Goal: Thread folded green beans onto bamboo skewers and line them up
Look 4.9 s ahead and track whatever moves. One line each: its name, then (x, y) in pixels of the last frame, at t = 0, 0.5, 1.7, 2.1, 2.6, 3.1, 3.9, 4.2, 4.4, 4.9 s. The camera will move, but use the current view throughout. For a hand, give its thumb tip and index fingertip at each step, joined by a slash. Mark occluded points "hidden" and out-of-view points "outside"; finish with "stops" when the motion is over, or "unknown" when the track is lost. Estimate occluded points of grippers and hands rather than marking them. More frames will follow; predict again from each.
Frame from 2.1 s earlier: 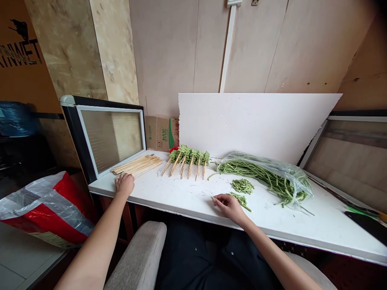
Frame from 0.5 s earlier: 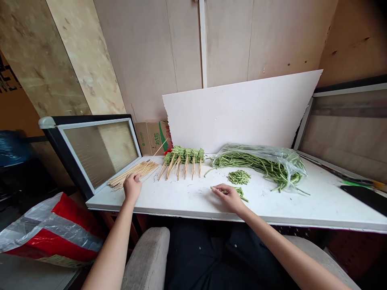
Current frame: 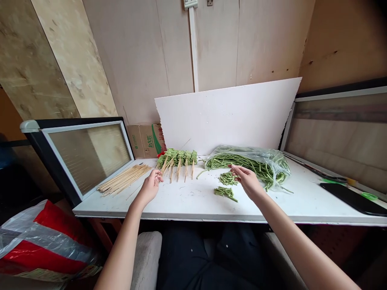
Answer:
bamboo skewer: (162, 168) (137, 183) (159, 168) (185, 175) (203, 174) stops
short green bean piece: (230, 166) (228, 169) (233, 166) (242, 158) (247, 159) (242, 163) stops
left hand: (157, 178)/(161, 174) (137, 194)/(134, 191) (155, 171)/(159, 173) (177, 181)/(179, 186) (180, 185)/(179, 189) stops
right hand: (232, 166)/(228, 167) (230, 168)/(226, 170) (233, 166)/(230, 168) (243, 160)/(239, 158) (248, 160)/(240, 158) (244, 163)/(237, 163) stops

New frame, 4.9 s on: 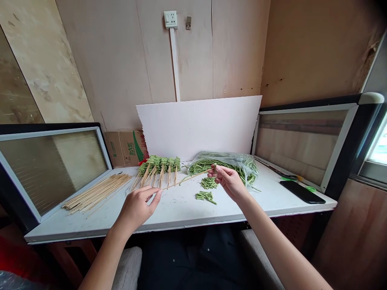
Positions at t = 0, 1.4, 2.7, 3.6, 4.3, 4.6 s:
short green bean piece: (215, 167) (220, 163) (219, 167) (221, 162) (208, 173) (200, 179)
left hand: (160, 192)/(161, 195) (160, 189)/(162, 186) (150, 196)/(158, 196) (156, 189)/(158, 191) (150, 198)/(161, 197) (157, 198)/(165, 201)
right hand: (216, 167)/(211, 167) (223, 164)/(218, 165) (220, 168)/(219, 171) (223, 164)/(220, 164) (209, 175)/(209, 178) (201, 182)/(201, 183)

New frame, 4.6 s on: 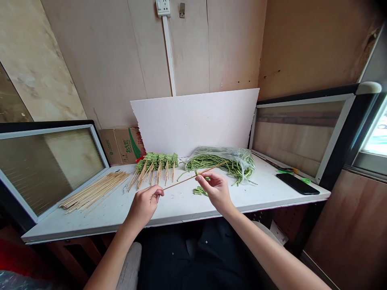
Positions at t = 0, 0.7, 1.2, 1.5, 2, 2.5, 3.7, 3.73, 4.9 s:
short green bean piece: (197, 174) (188, 175) (184, 174) (182, 174) (185, 175) stops
short green bean piece: hidden hidden (209, 193) (208, 182) (214, 164) (212, 165) (209, 168) (209, 168) (202, 169)
left hand: (153, 195)/(162, 197) (162, 188)/(164, 193) (158, 186)/(160, 191) (157, 186)/(159, 190) (158, 186)/(161, 191) (157, 186)/(160, 191) (149, 189)/(157, 189) (150, 189)/(157, 189) (145, 191)/(158, 188)
right hand: (198, 177)/(197, 179) (196, 178)/(193, 178) (211, 199)/(211, 198) (207, 183)/(208, 184) (216, 163)/(209, 163) (213, 165)/(208, 165) (211, 168)/(208, 171) (211, 168)/(208, 171) (204, 170)/(204, 175)

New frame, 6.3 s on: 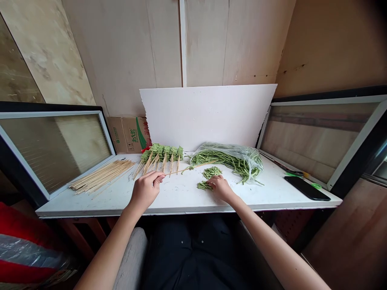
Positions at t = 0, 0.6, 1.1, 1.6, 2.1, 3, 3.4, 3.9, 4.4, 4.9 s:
short green bean piece: (190, 168) (189, 166) (190, 168) (189, 168) (187, 169) (185, 169) (187, 171) (185, 171) (181, 174) (182, 174)
short green bean piece: (192, 168) (191, 165) (193, 167) (191, 168) (189, 168) (187, 170) (189, 171) (188, 170) (183, 174) (184, 174)
short green bean piece: (209, 185) (215, 163) (221, 159) (220, 161) (217, 163) (213, 164) (214, 163) (212, 165) (207, 168) (211, 166)
left hand: (161, 176)/(165, 177) (158, 175)/(162, 175) (159, 176)/(164, 176) (156, 176)/(163, 176) (152, 175)/(160, 175) (143, 179)/(157, 176) (151, 179)/(160, 179) (150, 176)/(159, 176) (147, 180)/(156, 181) (151, 177)/(159, 178)
right hand: (208, 183)/(206, 184) (217, 166)/(214, 162) (225, 159)/(219, 159) (223, 160)/(217, 160) (218, 162)/(214, 164) (215, 165)/(213, 167) (216, 166)/(215, 169) (213, 166)/(211, 166) (208, 170)/(206, 170) (212, 169)/(210, 172)

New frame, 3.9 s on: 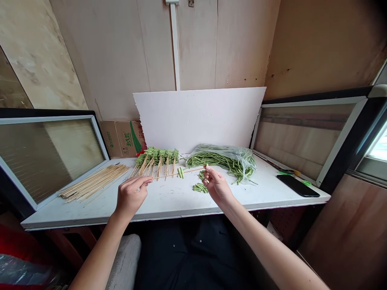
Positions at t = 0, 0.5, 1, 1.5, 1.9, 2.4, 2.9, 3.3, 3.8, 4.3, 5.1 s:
bamboo skewer: (177, 173) (173, 177) (175, 177) (181, 174) (188, 173) (191, 174) (196, 174) (195, 175) (182, 170) (182, 170) (186, 171)
short green bean piece: (179, 173) (175, 177) (176, 177) (186, 171) (193, 170) (195, 171) (201, 172) (200, 171) (188, 168) stops
short green bean piece: (182, 172) (177, 176) (179, 176) (187, 171) (195, 169) (198, 171) (204, 169) (202, 169) (190, 166) stops
short green bean piece: (205, 167) (200, 170) (204, 168) (210, 163) (219, 157) (221, 157) (207, 167) (206, 168) (193, 165) stops
short green bean piece: hidden hidden hidden hidden hidden hidden hidden hidden (209, 182) (208, 170) (216, 162)
left hand: (144, 180)/(153, 180) (141, 184)/(150, 184) (145, 181)/(153, 181) (155, 181)/(159, 182) (166, 186)/(167, 186) (169, 188)/(170, 191) (175, 193)/(175, 196) (175, 192)/(174, 194) (161, 180)/(160, 182) stops
right hand: (207, 167)/(204, 168) (202, 172)/(200, 172) (205, 170)/(203, 173) (211, 163)/(209, 163) (220, 159)/(219, 158) (222, 157)/(222, 162) (208, 168)/(209, 173) (206, 169)/(206, 174) (205, 180)/(205, 181) (210, 170)/(209, 169) (217, 163)/(214, 161)

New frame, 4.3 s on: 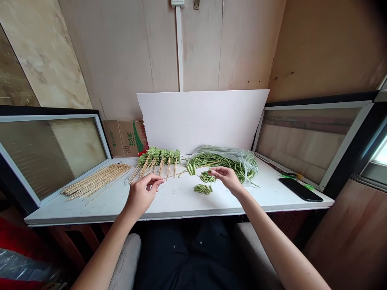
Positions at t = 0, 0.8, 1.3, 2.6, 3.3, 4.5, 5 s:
short green bean piece: (210, 172) (219, 163) (218, 164) (212, 166) (213, 166) (193, 169) (194, 172)
left hand: (162, 180)/(162, 181) (164, 182)/(163, 182) (163, 182)/(163, 183) (156, 180)/(157, 184) (153, 181)/(158, 184) (159, 180)/(160, 183) (160, 181)/(161, 184)
right hand: (212, 172)/(211, 171) (220, 165)/(216, 163) (219, 164)/(215, 163) (213, 168)/(211, 167) (213, 166)/(212, 170) (209, 177)/(208, 177) (211, 188)/(211, 189)

